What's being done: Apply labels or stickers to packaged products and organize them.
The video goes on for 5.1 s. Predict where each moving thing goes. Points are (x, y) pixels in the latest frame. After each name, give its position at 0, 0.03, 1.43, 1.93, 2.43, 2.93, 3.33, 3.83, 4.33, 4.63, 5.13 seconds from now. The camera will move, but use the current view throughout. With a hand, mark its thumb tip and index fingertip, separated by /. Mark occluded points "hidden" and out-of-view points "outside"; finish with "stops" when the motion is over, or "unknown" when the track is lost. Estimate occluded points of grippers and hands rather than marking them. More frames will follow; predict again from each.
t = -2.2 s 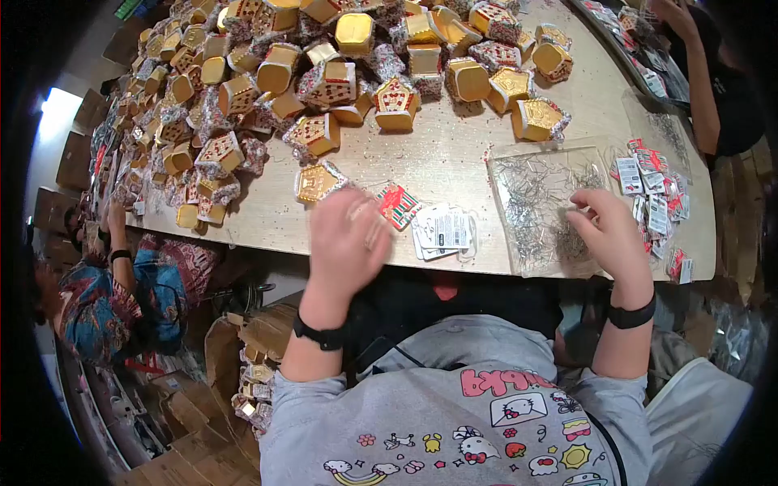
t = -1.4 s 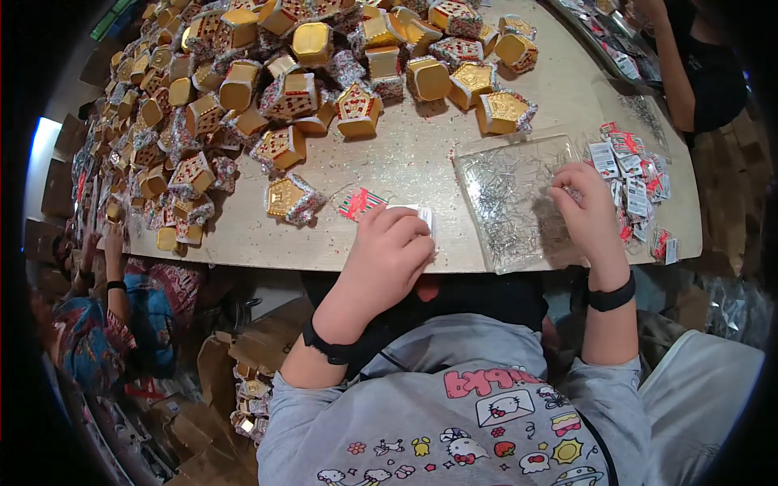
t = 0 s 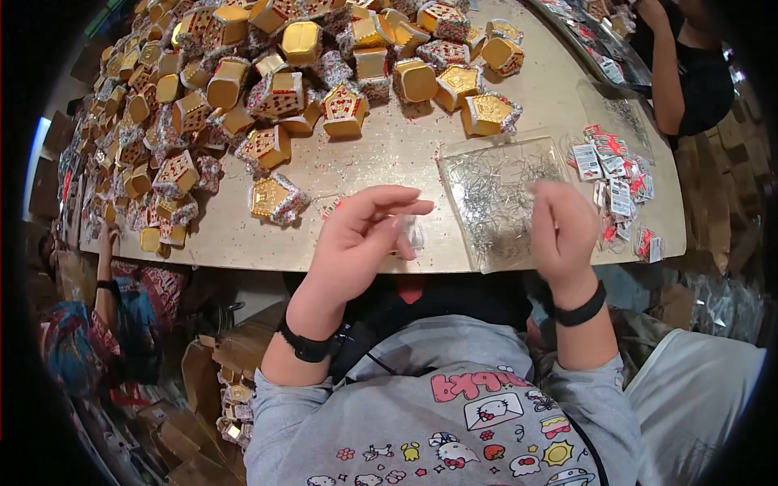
gold gingerbread house ornament: (227, 83) (227, 83) (227, 83) (227, 83) (227, 83) (227, 83) (227, 83) (221, 90) (318, 241) (335, 258) (341, 263)
red and white paper hang tag: (411, 232) (411, 234) hidden (405, 244) (409, 258) (402, 265) (404, 249) (423, 236) (393, 218) (400, 225) (401, 228)
thin metal hanger pin: (530, 187) (515, 200) (433, 265) (425, 271) (423, 263) (420, 257) (419, 252) (446, 224) (414, 240) (388, 252) (393, 260)
left hand: (398, 223)/(416, 195) (401, 226)/(420, 196) (423, 287)/(428, 271) (424, 289)/(423, 286) (431, 301)/(418, 278) (416, 292)/(395, 281) (401, 244)/(383, 231) (232, 93)/(205, 89) (263, 243)/(309, 208) (287, 279)/(320, 221) (302, 288)/(321, 227)
right hand: (530, 200)/(531, 186) (519, 209)/(520, 197) (442, 260)/(441, 290) (433, 269)/(422, 260) (424, 287)/(409, 284) (414, 287)/(398, 281) (424, 248)/(413, 250) (453, 224)/(444, 222) (400, 236)/(395, 233) (411, 251)/(402, 249) (421, 260)/(410, 257)

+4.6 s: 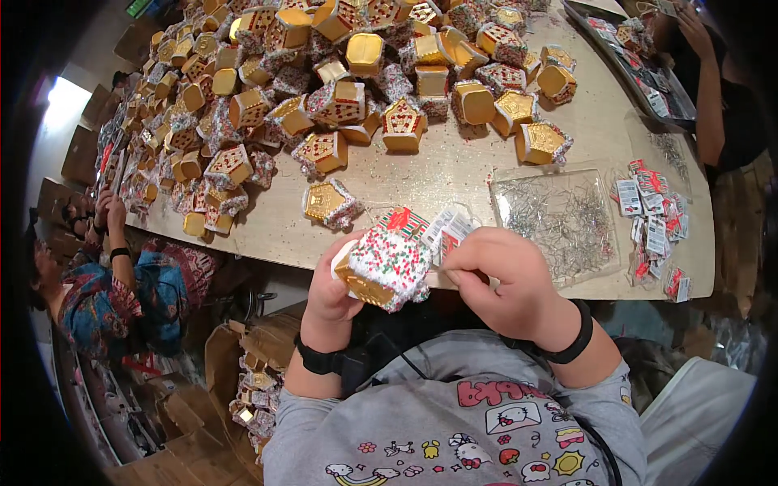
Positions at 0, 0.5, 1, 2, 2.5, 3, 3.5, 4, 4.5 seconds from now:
gold gingerbread house ornament: (383, 267) (388, 272) (388, 280) (390, 287) (381, 284) (389, 285) (399, 285) (311, 210) (317, 191)
red and white paper hang tag: (451, 244) (449, 248) (449, 254) (446, 258) (441, 264) (442, 267) (446, 268) (390, 236) (396, 213)
thin metal hanger pin: (438, 269) (441, 276) (441, 286) (439, 291) (432, 297) (439, 300) hidden hidden hidden
left hand: (335, 282)/(371, 229) (348, 292)/(370, 235) (351, 304)/(375, 242) (350, 305)/(375, 252) (342, 298)/(360, 245) (351, 295)/(383, 251) (357, 290)/(390, 248) (263, 204)/(290, 181) (276, 177)/(279, 171)
right hand: (459, 270)/(451, 267) (467, 278)/(457, 275) (463, 286)/(456, 285) (458, 293)/(451, 292) (449, 298)/(438, 285) (449, 301)/(440, 294) (446, 304)/(448, 298) (497, 257)/(495, 254) (564, 246)/(558, 245)

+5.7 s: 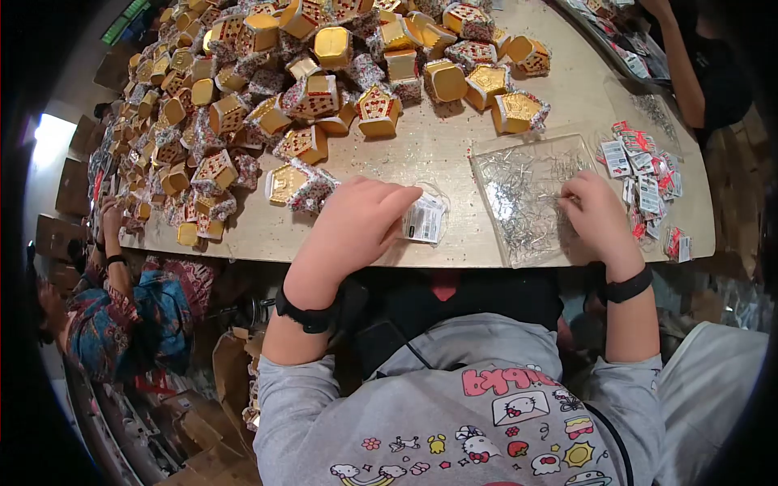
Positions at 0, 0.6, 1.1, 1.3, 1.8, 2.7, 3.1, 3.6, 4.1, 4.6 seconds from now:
red and white paper hang tag: (421, 219) (397, 203) (411, 210) (416, 213) (429, 220) (428, 222) (431, 230) (429, 203) (431, 207) hidden
thin metal hanger pin: hidden (584, 174) (567, 180) (562, 174) (554, 157) (434, 206) (434, 218) (436, 228) hidden hidden
left hand: (403, 217)/(416, 188) (378, 190)/(393, 177) (381, 191)/(370, 200) (383, 195)/(385, 205) (408, 216)/(435, 198) (427, 240)/(432, 203) (422, 234)/(422, 222) (429, 239)/(428, 225) (425, 256)/(432, 236) (417, 276)/(411, 266)
right hand: (567, 202)/(570, 198) (592, 166)/(589, 162) (575, 165)/(576, 163) (568, 168)/(570, 168) (558, 159)/(556, 155) (440, 208)/(439, 208) (439, 219)/(438, 217) (440, 222)/(425, 223) (430, 251)/(416, 253) (423, 267)/(407, 267)

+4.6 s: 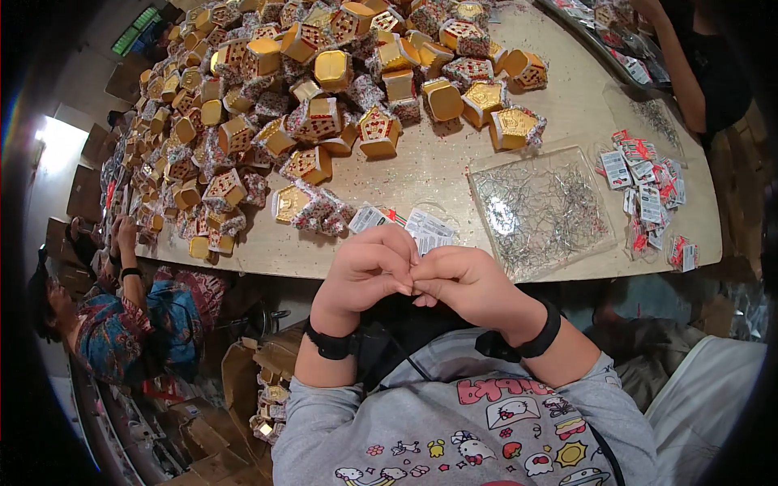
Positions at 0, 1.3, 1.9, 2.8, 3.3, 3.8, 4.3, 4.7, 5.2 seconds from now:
gingerbread house ornament with red candy decoration: (316, 119) (317, 121) (325, 118) (373, 236) (362, 240) (358, 246) (361, 247) (356, 251) (360, 255)
red and white paper hang tag: hidden (424, 250) (419, 251) (410, 258) (404, 261) (398, 263) (399, 261) hidden hidden
thin metal hanger pin: hidden (429, 229) (421, 234) (407, 243) (404, 246) (402, 250) (399, 253) (397, 262) (394, 272)
left hand: (414, 292)/(407, 283) (344, 143)/(343, 116) (304, 116)/(307, 105) (335, 249)/(360, 219) (326, 253)/(347, 224) (321, 256)/(342, 229) (324, 257)/(344, 233) (318, 262)/(334, 236) (319, 263)/(341, 235)
right hand: (420, 284)/(405, 284) (437, 229)/(426, 233) (436, 243)/(431, 244) (428, 254)/(416, 242) (424, 258)/(404, 247) (415, 268)/(413, 256) (422, 267)/(407, 253) (418, 266)/(403, 258) (416, 273)/(398, 264)

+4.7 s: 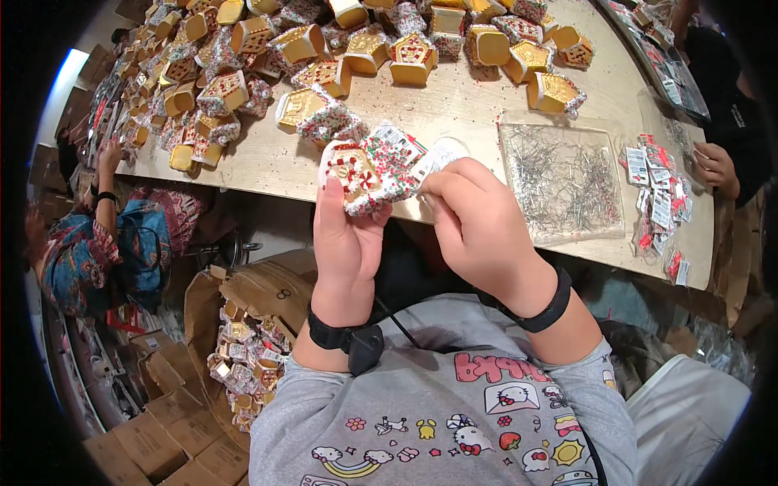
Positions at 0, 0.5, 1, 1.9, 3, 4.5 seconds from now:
gingerbread house ornament with red candy decoration: (368, 174) (372, 179) (381, 182) (250, 104) (290, 85) (290, 85)
red and white paper hang tag: hidden hidden hidden (396, 182) (366, 128) (366, 128)
red and white paper hang tag: hidden hidden hidden hidden (375, 190) (396, 176)
thin metal hanger pin: (419, 191) (415, 201) (410, 213) hidden hidden hidden
left hand: (322, 178)/(344, 154) (322, 180)/(352, 155) (327, 176)/(373, 156) (205, 106)/(224, 85) (372, 218)/(350, 172) (372, 195)/(363, 158)
right hand: (442, 200)/(428, 187) (437, 208)/(423, 192) (425, 218)/(421, 201) (481, 194)/(485, 181) (581, 215)/(591, 191) (578, 181)/(581, 174)

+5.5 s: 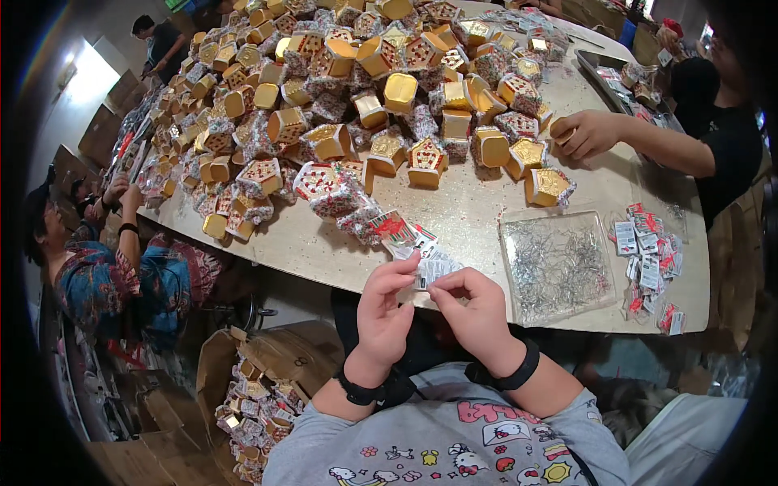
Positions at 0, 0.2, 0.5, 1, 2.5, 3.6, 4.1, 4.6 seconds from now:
gingerbread house ornament with sprinkled roof: (260, 177) (260, 177) (260, 177) (260, 177) (260, 177) (268, 221) (369, 276) (372, 274)
red and white paper hang tag: (428, 272) (414, 261) (435, 266) (422, 280) (427, 278) (421, 271) (408, 269) (410, 267)
thin metal hanger pin: (428, 289) (432, 282) (444, 282) (440, 294) (427, 302) (422, 283) (404, 286) (411, 282)
left hand: (411, 302)/(409, 278) (420, 320)/(424, 296) (411, 305)/(407, 272) (433, 309)/(432, 306) (422, 305)/(416, 298) (267, 234)/(261, 207) (340, 270)/(380, 255) (339, 270)/(380, 254)
right hand: (431, 292)/(436, 287) (435, 284)/(437, 282) (445, 287)/(452, 284) (447, 291)/(436, 280) (428, 304)/(418, 302) (426, 285)/(421, 286) (415, 291)/(412, 285) (423, 287)/(419, 278)

